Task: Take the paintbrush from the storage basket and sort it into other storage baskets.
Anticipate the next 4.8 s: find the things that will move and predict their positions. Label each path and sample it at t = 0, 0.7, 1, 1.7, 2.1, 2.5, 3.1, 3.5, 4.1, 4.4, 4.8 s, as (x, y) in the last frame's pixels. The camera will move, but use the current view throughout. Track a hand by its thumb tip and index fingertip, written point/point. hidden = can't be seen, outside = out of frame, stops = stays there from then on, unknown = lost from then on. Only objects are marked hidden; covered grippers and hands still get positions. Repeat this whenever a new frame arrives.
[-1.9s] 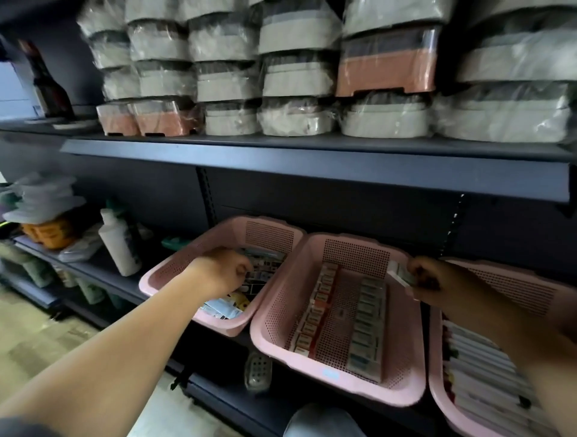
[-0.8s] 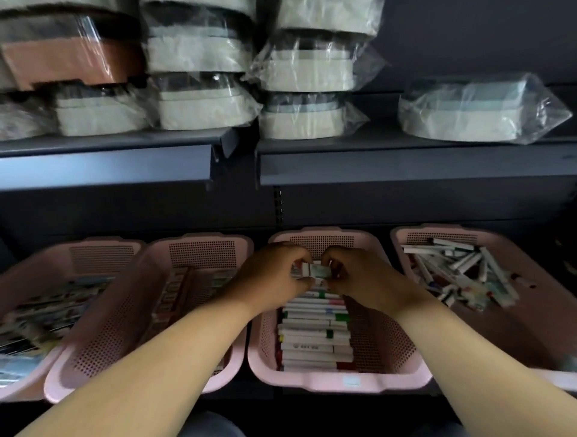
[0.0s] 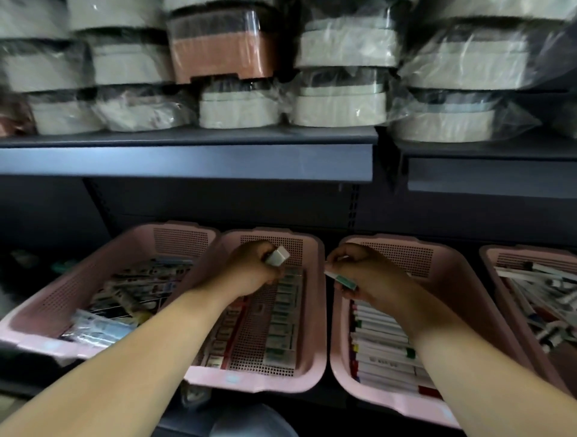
green and white eraser: (278, 257) (286, 323) (273, 363) (276, 372) (272, 371) stops
green and white eraser: (343, 280) (336, 284) (328, 284) (325, 284) (319, 286) (290, 275) (291, 270) (293, 270) (294, 270) (294, 270) hidden
left hand: (284, 271)/(280, 264) (281, 333)/(291, 315) (269, 366)/(271, 353) (267, 373)/(275, 361) (288, 340)/(280, 333) (302, 278)/(290, 272) (294, 265)/(291, 273) (286, 263)/(291, 272) (290, 260)/(295, 269) (297, 262)/(298, 264) (348, 247)/(355, 238)
right hand: (325, 267)/(325, 262) (322, 278)/(323, 274) (316, 277)/(316, 272) (314, 278)/(313, 272) (310, 279)/(309, 271) (298, 268)/(302, 268) (315, 278)/(312, 281) (319, 277)/(315, 279) (318, 277)/(316, 279) (318, 277)/(315, 279) (368, 253)/(365, 256)

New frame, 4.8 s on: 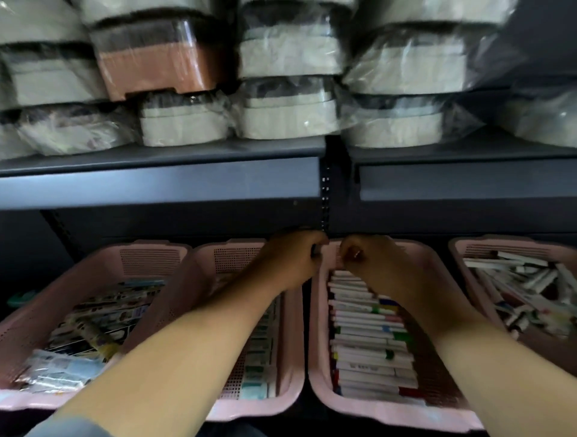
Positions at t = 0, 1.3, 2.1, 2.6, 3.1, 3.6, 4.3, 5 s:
white marker with purple band: hidden hidden outside outside outside (403, 296) (385, 302) hidden
green and white eraser: hidden hidden hidden hidden outside (490, 291) (427, 302) (319, 281)
left hand: (323, 254)/(330, 243) outside/(576, 395) (550, 379)/(537, 375) outside/(566, 367) (549, 298)/(540, 299) (376, 294)/(366, 298) (373, 311)/(372, 298) (274, 287)/(283, 269)
right hand: (343, 258)/(340, 261) outside outside outside outside (478, 299)/(471, 279) (420, 298)/(415, 286) (316, 285)/(311, 276)

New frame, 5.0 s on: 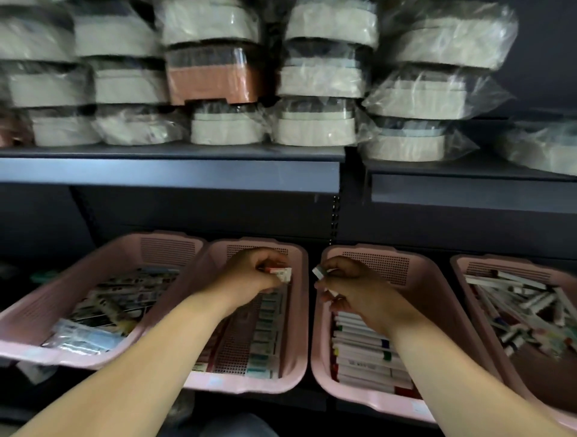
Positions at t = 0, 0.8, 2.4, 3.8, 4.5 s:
green and white eraser: (323, 277) (268, 277) (263, 284) (261, 279) (261, 279)
red and white eraser: (278, 273) (216, 281) (215, 293) (218, 314) (220, 310)
left hand: (281, 280)/(290, 264) (220, 286)/(229, 282) (224, 293)/(224, 287) (205, 275)/(208, 278) (206, 277)/(210, 280)
right hand: (320, 281)/(315, 273) (275, 282)/(272, 280) (267, 278)/(269, 279) (214, 316)/(213, 307) (212, 316)/(219, 308)

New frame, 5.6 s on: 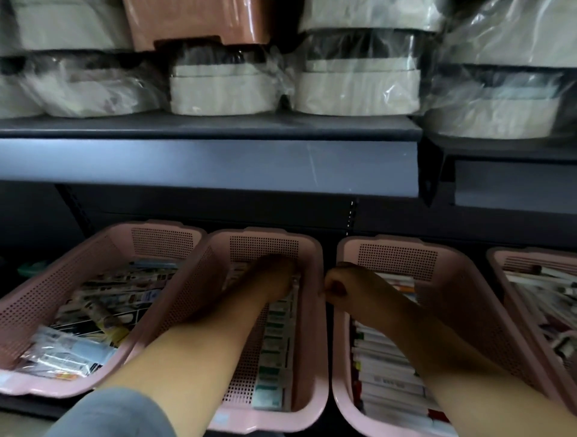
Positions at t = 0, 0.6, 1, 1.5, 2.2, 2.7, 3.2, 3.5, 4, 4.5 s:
white marker with dark band: hidden hidden hidden hidden (562, 411) (563, 415) (555, 415) (562, 419) outside outside
left hand: (294, 275)/(296, 279) (301, 274)/(299, 282) (301, 281)/(304, 281) (370, 268)/(376, 253) outside (574, 385)/(562, 377) (565, 401)/(555, 388) (571, 421)/(556, 390) outside outside
right hand: (321, 293)/(329, 293) (321, 293)/(330, 294) (320, 295)/(328, 295) (413, 273)/(414, 273) outside outside outside outside outside outside

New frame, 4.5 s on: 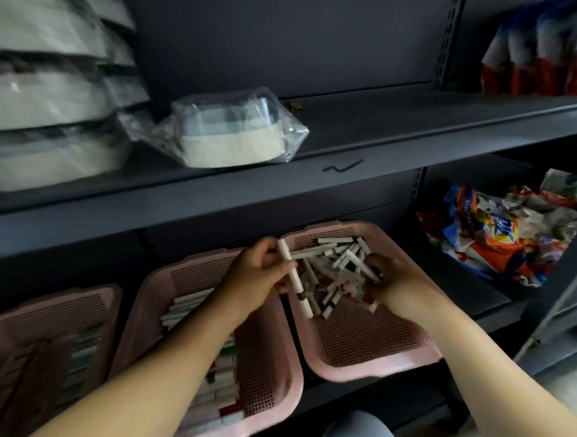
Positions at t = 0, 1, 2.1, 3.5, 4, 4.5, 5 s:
white marker with dark band: (296, 278) (193, 407) (193, 407) (193, 407) (193, 407) hidden hidden
white marker: (362, 266) (222, 290) (164, 355) (155, 386) (155, 386) hidden hidden
red and white eraser: (369, 305) (229, 337) (117, 351) (152, 365) (116, 347) outside outside
left hand: (292, 262)/(291, 251) (186, 366)/(181, 363) (137, 358)/(129, 353) (175, 368)/(177, 347) (143, 351)/(143, 317) outside outside
right hand: (360, 279)/(355, 270) (230, 312)/(236, 309) (165, 334)/(158, 342) (190, 361)/(187, 368) (143, 335)/(134, 342) (1, 392)/outside outside

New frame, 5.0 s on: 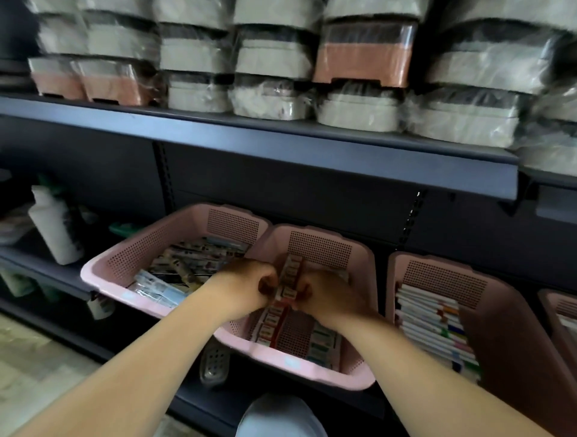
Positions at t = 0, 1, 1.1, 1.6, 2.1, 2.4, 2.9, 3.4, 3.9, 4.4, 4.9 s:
red and white eraser: (287, 294) (274, 306) (275, 306) (277, 302) (280, 302) hidden hidden hidden hidden hidden hidden
left hand: (274, 295)/(275, 290) (254, 297)/(253, 290) (254, 294)/(253, 292) (252, 288)/(255, 291) (274, 285)/(263, 289) (337, 272)/(330, 276) outside outside outside outside outside
right hand: (286, 302)/(294, 298) (268, 307)/(276, 307) (270, 307)/(277, 306) (277, 304)/(280, 303) (318, 278)/(324, 285) (382, 276)/(388, 278) outside outside outside outside outside

